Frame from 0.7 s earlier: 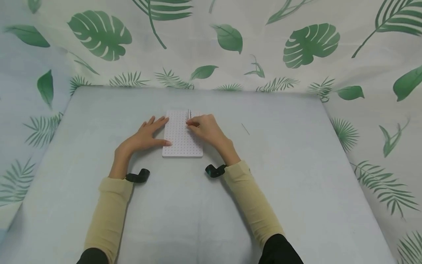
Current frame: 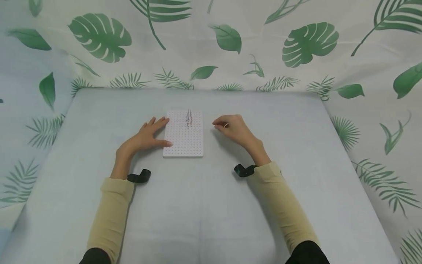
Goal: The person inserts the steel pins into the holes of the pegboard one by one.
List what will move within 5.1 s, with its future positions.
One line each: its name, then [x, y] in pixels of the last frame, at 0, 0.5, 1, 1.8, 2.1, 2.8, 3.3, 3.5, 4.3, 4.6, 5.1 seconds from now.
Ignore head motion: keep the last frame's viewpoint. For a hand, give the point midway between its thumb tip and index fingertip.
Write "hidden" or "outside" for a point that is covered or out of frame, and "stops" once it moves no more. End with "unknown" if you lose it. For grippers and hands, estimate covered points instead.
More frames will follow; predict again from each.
thin steel pin: [245, 128] [245, 128] [245, 128] [246, 127] [247, 126] [247, 127] [252, 125] [253, 126] [243, 127] [236, 127] [226, 125]
right hand: [222, 126] [244, 127] [256, 129] [255, 128] [254, 127] [254, 128] [259, 126] [259, 126] [249, 125] [243, 124] [233, 123]

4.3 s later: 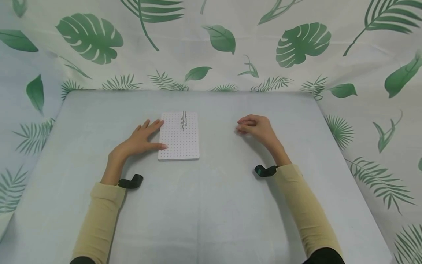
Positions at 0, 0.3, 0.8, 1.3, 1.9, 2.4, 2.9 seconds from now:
thin steel pin: [238, 128] [231, 128] [221, 126] [209, 126] [195, 125] [188, 125] hidden
right hand: [245, 125] [239, 125] [229, 124] [217, 124] [203, 123] [197, 122] unknown

